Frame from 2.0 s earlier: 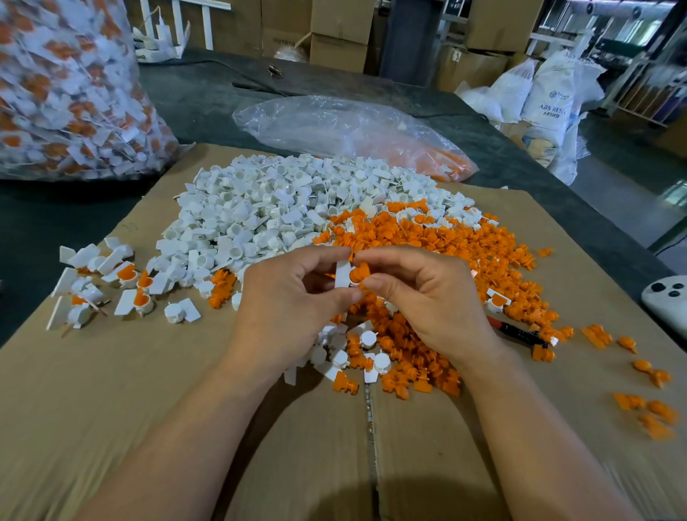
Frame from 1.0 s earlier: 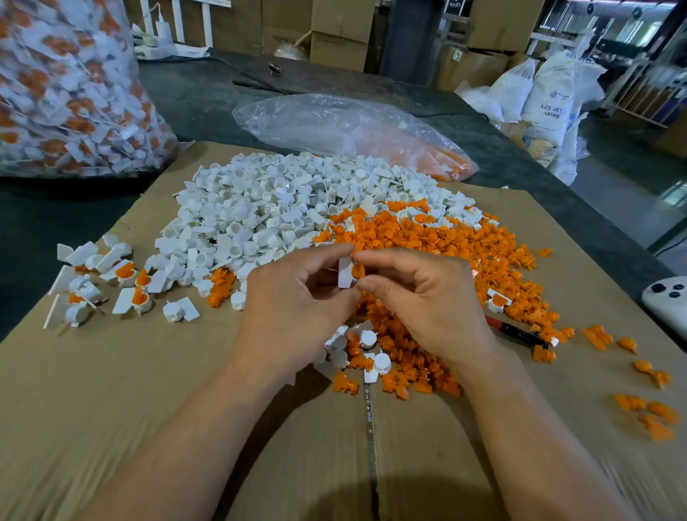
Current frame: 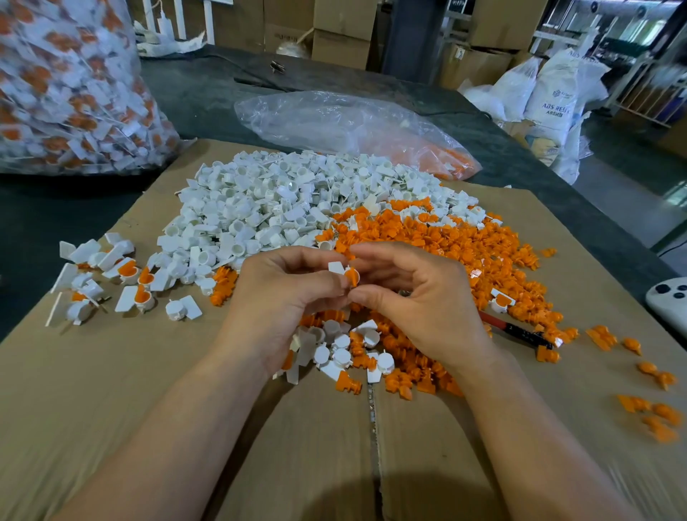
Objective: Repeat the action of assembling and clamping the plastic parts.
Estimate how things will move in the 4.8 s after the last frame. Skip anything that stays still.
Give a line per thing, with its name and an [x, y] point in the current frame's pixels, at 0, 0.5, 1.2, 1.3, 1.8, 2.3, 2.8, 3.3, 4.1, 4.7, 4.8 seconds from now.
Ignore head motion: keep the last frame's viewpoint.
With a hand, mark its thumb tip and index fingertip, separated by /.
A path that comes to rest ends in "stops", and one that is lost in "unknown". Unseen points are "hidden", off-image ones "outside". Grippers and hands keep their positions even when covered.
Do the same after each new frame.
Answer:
white plastic part: [337, 269] [336, 268] [334, 263] [334, 264] [333, 265] [333, 265] [330, 264] [331, 261] [323, 238] [312, 234] [312, 233]
orange plastic part: [352, 277] [351, 276] [348, 271] [348, 271] [346, 272] [346, 271] [343, 269] [345, 268] [339, 239] [328, 234] [328, 235]
red-handled taped pliers: [497, 322] [497, 322] [497, 322] [497, 322] [497, 322] [453, 318] [454, 317] [492, 276] [433, 287] [393, 287] [391, 288]
left hand: [351, 282]/[356, 268] [348, 282]/[350, 267] [344, 279]/[340, 261] [344, 279]/[339, 260] [343, 280]/[337, 262] [342, 278]/[337, 260] [341, 276]/[334, 259] [342, 277]/[334, 257] [338, 248]/[329, 231] [331, 246]/[319, 228] [329, 245]/[316, 229]
right hand: [345, 289]/[347, 241] [347, 287]/[341, 249] [349, 286]/[346, 252] [348, 288]/[344, 253] [384, 273]/[385, 251] [451, 349]/[459, 278] [445, 360]/[458, 300] [488, 307]/[480, 279] [414, 295]/[418, 261] [382, 298]/[392, 237] [382, 298]/[391, 240]

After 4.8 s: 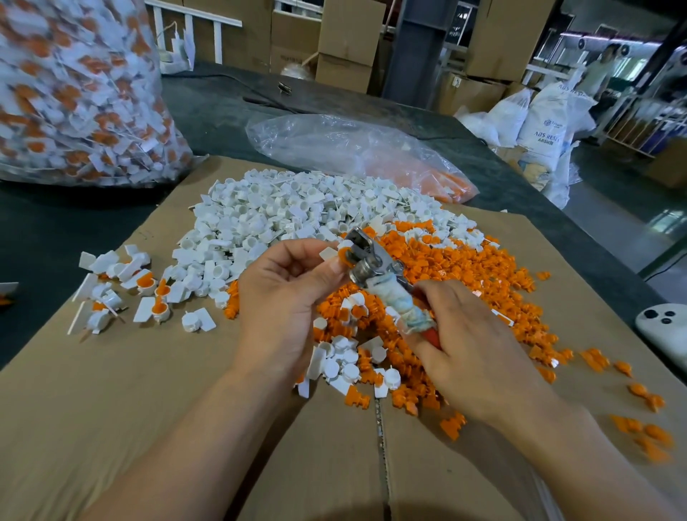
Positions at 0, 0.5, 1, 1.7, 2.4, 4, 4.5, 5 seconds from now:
white plastic part: [330, 254] [328, 254] [322, 253] [318, 257] [324, 270] [293, 253] [155, 232] hidden
orange plastic part: [345, 256] [342, 256] [335, 258] [329, 261] [333, 263] [301, 245] [141, 227] hidden
red-handled taped pliers: [411, 308] [410, 311] [398, 313] [392, 317] [457, 288] [458, 305] stops
left hand: [346, 265]/[333, 250] [343, 266]/[332, 249] [336, 264]/[326, 247] [333, 266]/[324, 251] [319, 267]/[321, 259] [291, 254]/[285, 246] [156, 242]/[173, 227] [202, 234]/[206, 231]
right hand: [392, 317]/[400, 261] [395, 321]/[398, 290] [375, 329]/[405, 320] [390, 335]/[405, 320] [430, 300]/[463, 291] [432, 318]/[467, 290] stops

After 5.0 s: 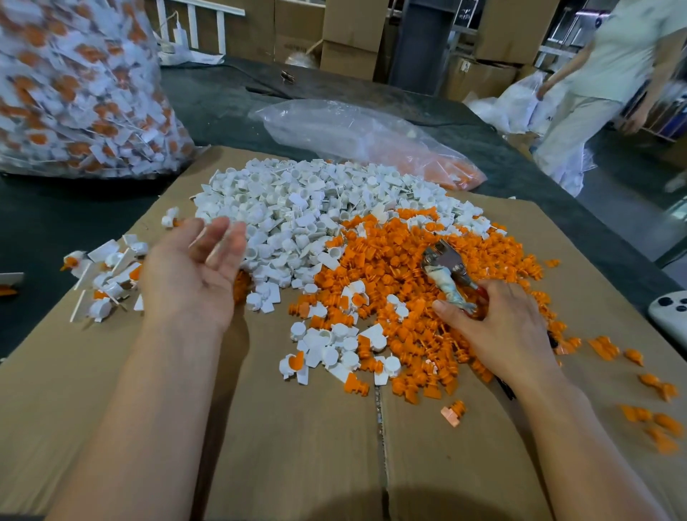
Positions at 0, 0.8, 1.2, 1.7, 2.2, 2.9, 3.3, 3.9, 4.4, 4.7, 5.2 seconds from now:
red-handled taped pliers: [460, 292] [463, 294] [461, 294] [463, 293] [460, 295] [496, 317] stops
white plastic part: hidden hidden hidden hidden hidden [327, 265] [332, 272] [347, 274] [368, 290] [362, 284] [365, 282]
orange plastic part: hidden hidden hidden hidden hidden hidden [372, 356] [394, 270] [405, 273] [399, 272] [377, 285]
left hand: [200, 223]/[205, 219] [289, 285]/[305, 271] [302, 276]/[308, 250] [304, 250]/[298, 218] [311, 247]/[309, 222] [344, 264]/[343, 253] [359, 281]/[340, 261] [355, 286]/[357, 268] [366, 294]/[367, 289] [364, 289]/[358, 286] [369, 289]/[367, 288]
right hand: [435, 305]/[472, 279] [436, 305]/[473, 275] [435, 305]/[472, 276] [439, 304]/[474, 275] [440, 302]/[471, 275] [390, 348]/[388, 338] [357, 351]/[351, 331] [394, 266]/[378, 255] [397, 268]/[396, 265] [392, 274]/[397, 267] [369, 286]/[375, 286]

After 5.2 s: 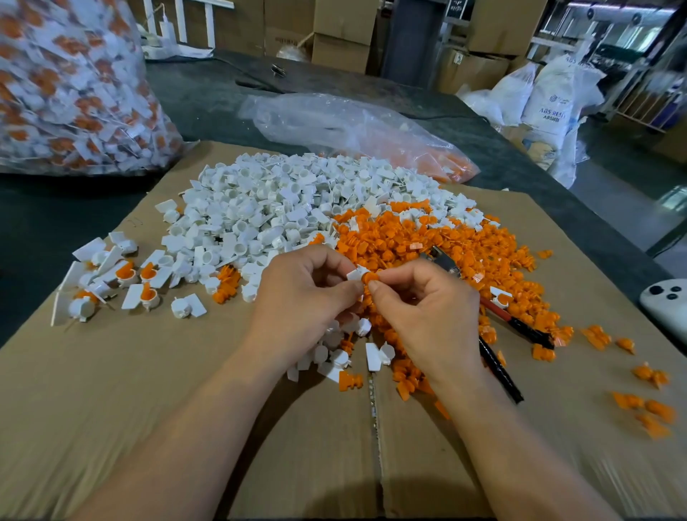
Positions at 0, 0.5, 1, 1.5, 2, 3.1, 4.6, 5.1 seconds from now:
right hand: [362, 279]/[367, 279] [355, 288]/[367, 281] [354, 291]/[362, 258] [358, 292]/[365, 269] [358, 293]/[358, 273] [375, 286]/[370, 297] [358, 291]/[365, 253] [359, 293]/[365, 251]

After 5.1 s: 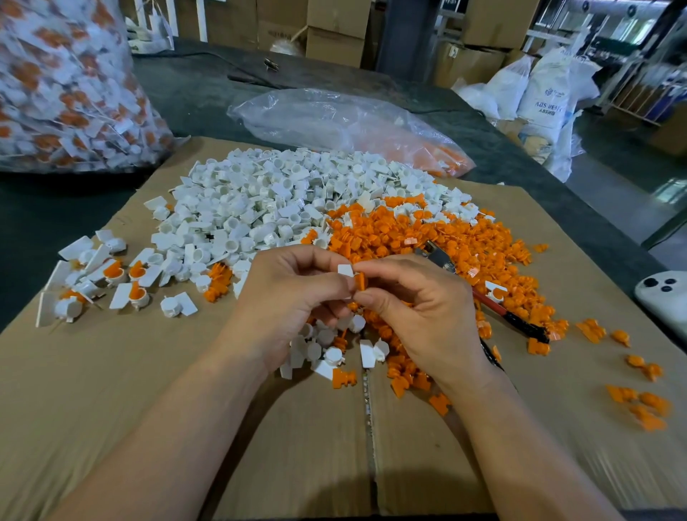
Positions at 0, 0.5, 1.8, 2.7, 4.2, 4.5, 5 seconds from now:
red-handled taped pliers: [483, 301] [483, 301] [483, 301] [483, 301] [464, 299] [482, 287] [517, 262]
white plastic part: [346, 271] [347, 266] [348, 268] [351, 273] [332, 257] [330, 256] [330, 246]
orange plastic part: [360, 280] [361, 276] [363, 279] [366, 284] [347, 264] [345, 262] [345, 252]
left hand: [353, 288]/[356, 279] [360, 281]/[362, 276] [371, 288]/[363, 283] [360, 287]/[359, 283] [341, 270]/[335, 267] [342, 268]/[336, 268] [341, 257]/[334, 253]
right hand: [352, 289]/[358, 246] [352, 294]/[365, 243] [353, 294]/[362, 254] [364, 277]/[360, 271] [458, 331]/[480, 315] [492, 298]/[501, 303] [493, 273]/[520, 299]

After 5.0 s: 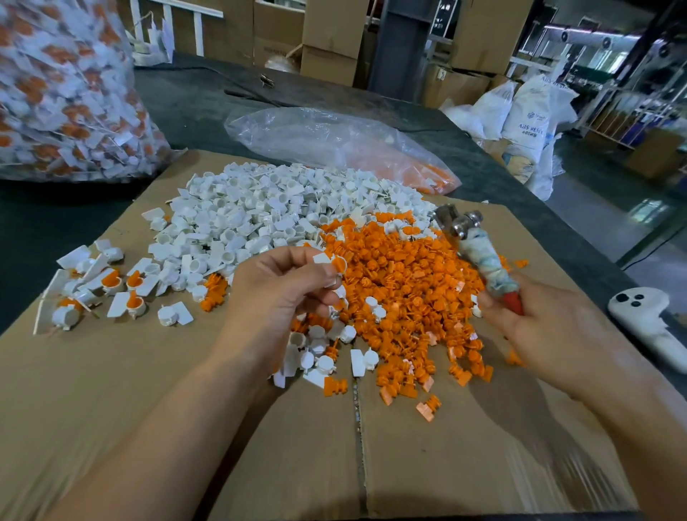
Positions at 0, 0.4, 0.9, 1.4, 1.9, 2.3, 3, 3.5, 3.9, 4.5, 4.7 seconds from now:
red-handled taped pliers: [496, 277] [409, 302] [397, 308] [396, 311] [389, 315] [387, 318] [407, 305] [478, 296] [468, 305] stops
white plastic part: [324, 260] [315, 249] [310, 244] [311, 246] [309, 249] [309, 251] [304, 250] [315, 261] [257, 229] [136, 217] hidden
orange plastic part: [338, 265] [333, 251] [327, 245] [329, 247] [325, 250] [324, 254] [320, 251] [323, 254] [257, 220] [116, 219] hidden
left hand: [334, 270]/[328, 267] [332, 258]/[329, 255] [326, 253]/[324, 250] [328, 256]/[330, 251] [324, 258]/[324, 254] [323, 261]/[319, 256] [318, 258]/[312, 257] [311, 256]/[313, 256] [272, 237]/[264, 228] [145, 212]/[154, 214] [137, 214]/[147, 214]
right hand: [475, 287]/[499, 312] [387, 308]/[393, 266] [379, 315]/[380, 275] [374, 325]/[391, 321] [364, 330]/[387, 328] [361, 330]/[393, 336] [386, 323]/[415, 323] [453, 309]/[487, 306] [443, 319]/[475, 319] [449, 313]/[479, 293] [456, 308]/[478, 293]

